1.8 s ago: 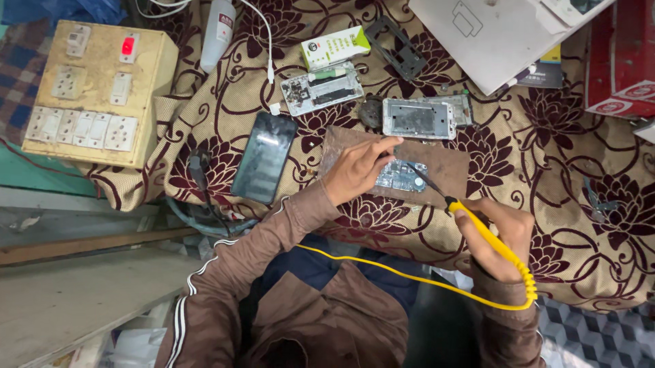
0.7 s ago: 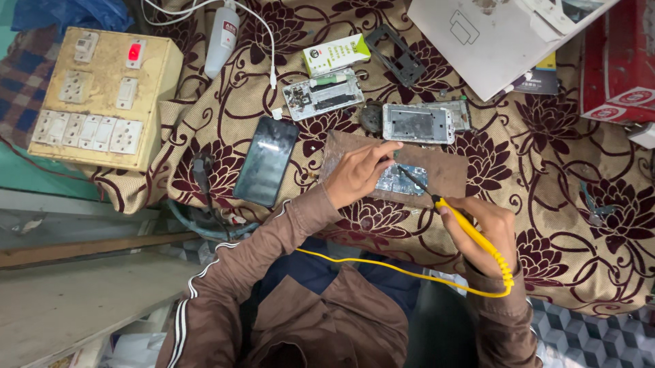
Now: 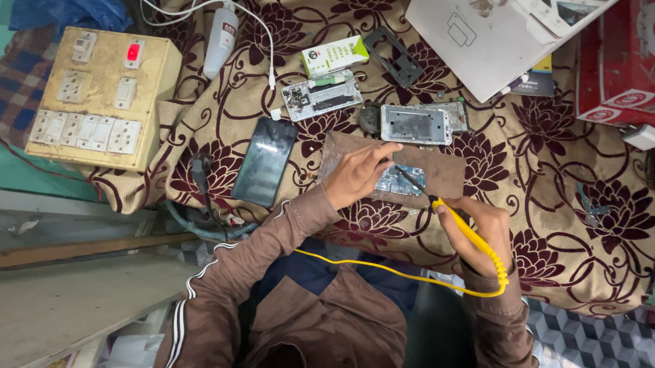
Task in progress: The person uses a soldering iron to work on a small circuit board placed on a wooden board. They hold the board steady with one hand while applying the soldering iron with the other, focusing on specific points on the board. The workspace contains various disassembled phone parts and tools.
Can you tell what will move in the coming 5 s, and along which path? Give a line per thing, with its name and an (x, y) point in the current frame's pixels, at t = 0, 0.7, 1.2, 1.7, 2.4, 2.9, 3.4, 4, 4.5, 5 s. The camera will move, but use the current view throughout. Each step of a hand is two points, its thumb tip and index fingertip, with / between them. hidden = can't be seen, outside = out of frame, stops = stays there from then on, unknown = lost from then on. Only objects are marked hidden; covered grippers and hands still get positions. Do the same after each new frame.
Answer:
yellow soldering iron: (444, 210) (445, 211) (446, 212) (447, 212) (448, 212) (444, 213) (452, 208) (449, 209) (447, 190) (453, 194)
right hand: (442, 210)/(444, 204) (444, 211)/(444, 209) (444, 212)/(444, 211) (445, 211)/(446, 209) (444, 213)/(447, 211) (442, 217)/(442, 213) (452, 204)/(450, 210) (449, 206)/(447, 208) (448, 187)/(444, 186) (451, 191)/(449, 189)

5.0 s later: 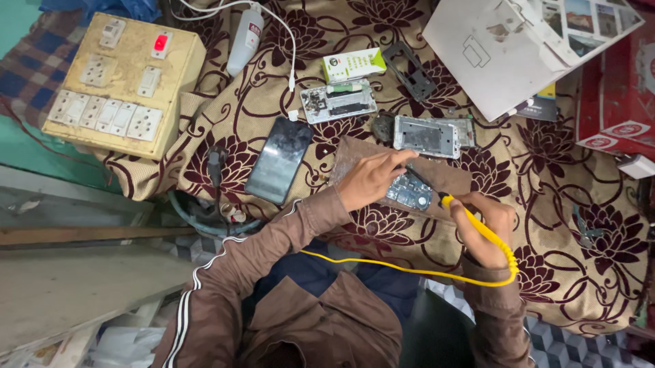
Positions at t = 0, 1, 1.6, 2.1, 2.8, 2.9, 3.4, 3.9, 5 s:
yellow soldering iron: (455, 206) (478, 221) (475, 227) (468, 229) (474, 230) (475, 231) (476, 231) (458, 237) (438, 240)
blue circuit board: (407, 190) (405, 194) (404, 196) (402, 195) (396, 197) (396, 197) (399, 199) (394, 190) (412, 181)
small bright green circuit board: hidden hidden hidden hidden hidden hidden (354, 179) hidden (375, 188)
tiny dark green circuit piece: hidden (423, 181) (423, 185) (419, 184) (422, 184) (423, 184) (428, 183) (437, 170) (437, 170)
left hand: (401, 171)/(412, 151) (396, 171)/(407, 148) (395, 172)/(406, 149) (390, 168)/(404, 146) (390, 166)/(402, 141) (395, 175)/(407, 149) (397, 189)/(419, 169) (390, 151)/(396, 126) (390, 168)/(400, 142)
right hand: (454, 204)/(452, 202) (478, 217)/(476, 213) (474, 225)/(473, 220) (467, 226)/(467, 223) (474, 227)/(473, 221) (474, 229)/(475, 221) (473, 231)/(474, 224) (457, 237)/(457, 230) (435, 240)/(436, 234)

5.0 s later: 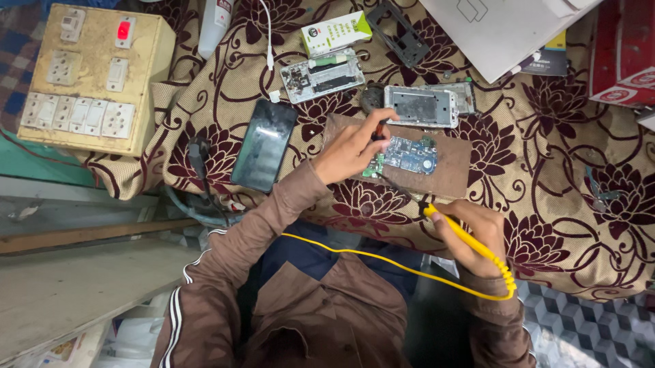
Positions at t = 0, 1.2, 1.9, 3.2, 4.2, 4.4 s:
yellow soldering iron: (439, 216) (447, 215) (438, 216) (442, 198) (426, 203) (432, 200)
right hand: (435, 216)/(437, 209) (445, 215)/(447, 207) (438, 216)/(438, 209) (445, 190)/(439, 201) (421, 210)/(426, 202) (430, 197)/(431, 206)

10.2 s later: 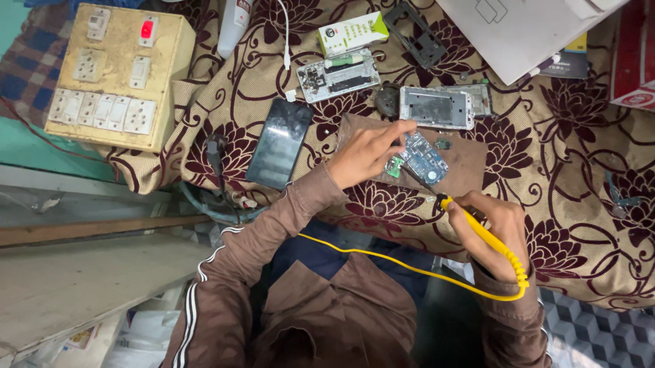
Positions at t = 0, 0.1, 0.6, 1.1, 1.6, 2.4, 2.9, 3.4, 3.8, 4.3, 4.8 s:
yellow soldering iron: (454, 209) (454, 209) (456, 206) (452, 207) (441, 215) (451, 204) (459, 175) (460, 183) (458, 196) (465, 211) (453, 216)
right hand: (451, 208)/(454, 209) (450, 209)/(453, 207) (458, 201)/(460, 210) (448, 207)/(450, 207) (436, 219)/(439, 211) (449, 203)/(451, 205) (457, 164)/(462, 166) (454, 190)/(459, 186) (452, 201)/(453, 194) (461, 218)/(469, 201) (451, 219)/(458, 205)

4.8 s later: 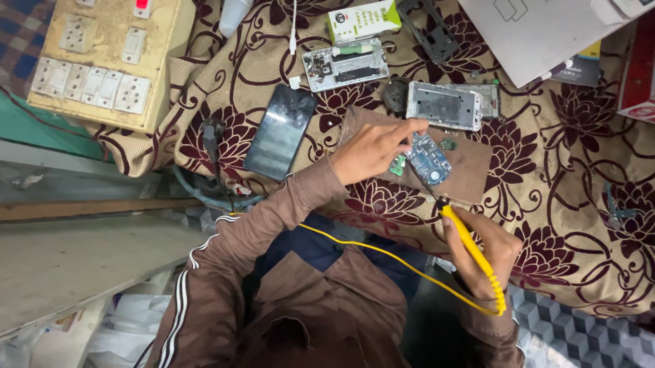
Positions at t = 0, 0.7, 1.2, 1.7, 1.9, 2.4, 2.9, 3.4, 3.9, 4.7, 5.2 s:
yellow soldering iron: (451, 217) (440, 221) (449, 221) (447, 217) (444, 216) (437, 214) (438, 217) (443, 220) (445, 221) (448, 217) (459, 202)
left hand: (407, 149)/(426, 122) (404, 150)/(424, 124) (406, 148)/(425, 123) (404, 150)/(423, 124) (403, 149)/(421, 123) (399, 150)/(407, 118) (374, 146)/(368, 125) (374, 147)/(366, 126) (373, 149)/(364, 130) (378, 152)/(371, 133) (379, 151)/(372, 134)
right hand: (448, 219)/(456, 206) (437, 222)/(443, 214) (451, 218)/(450, 213) (445, 220)/(448, 211) (442, 219)/(446, 209) (433, 217)/(439, 207) (434, 220)/(440, 209) (440, 221)/(443, 215) (442, 223)/(446, 218) (447, 219)/(449, 214) (459, 200)/(456, 200)

